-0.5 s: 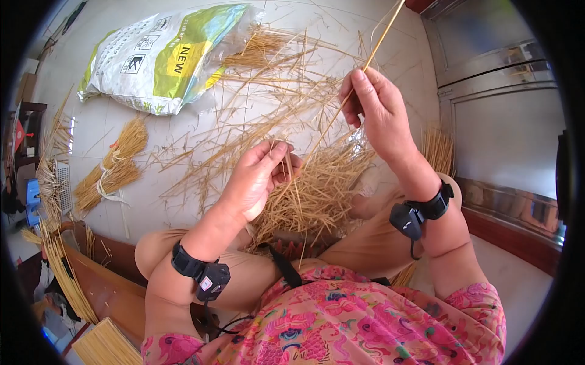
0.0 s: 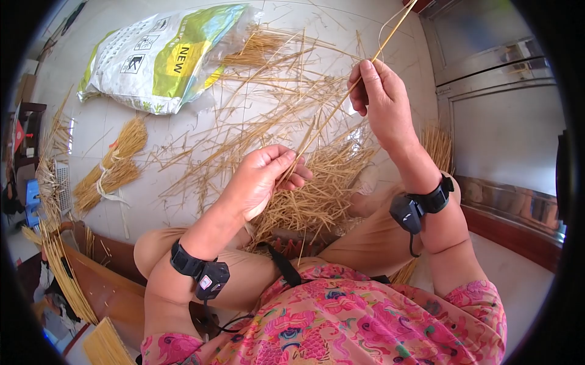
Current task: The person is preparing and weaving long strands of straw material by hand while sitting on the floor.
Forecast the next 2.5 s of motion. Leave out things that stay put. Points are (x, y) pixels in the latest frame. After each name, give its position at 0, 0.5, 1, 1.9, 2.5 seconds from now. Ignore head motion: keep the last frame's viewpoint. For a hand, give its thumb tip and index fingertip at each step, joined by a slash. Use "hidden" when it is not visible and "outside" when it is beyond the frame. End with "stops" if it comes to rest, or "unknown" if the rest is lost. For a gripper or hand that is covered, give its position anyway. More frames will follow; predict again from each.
long straw stalk: (352, 89) (370, 85) (366, 92) (361, 65) (370, 62)
left hand: (291, 151)/(300, 159) (278, 152)/(284, 159) (259, 133)/(259, 127) (288, 153)/(288, 156) (294, 157)/(292, 161)
right hand: (365, 61)/(353, 82) (402, 47)/(384, 63) (403, 50)/(385, 67) (375, 46)/(366, 50) (394, 42)/(386, 55)

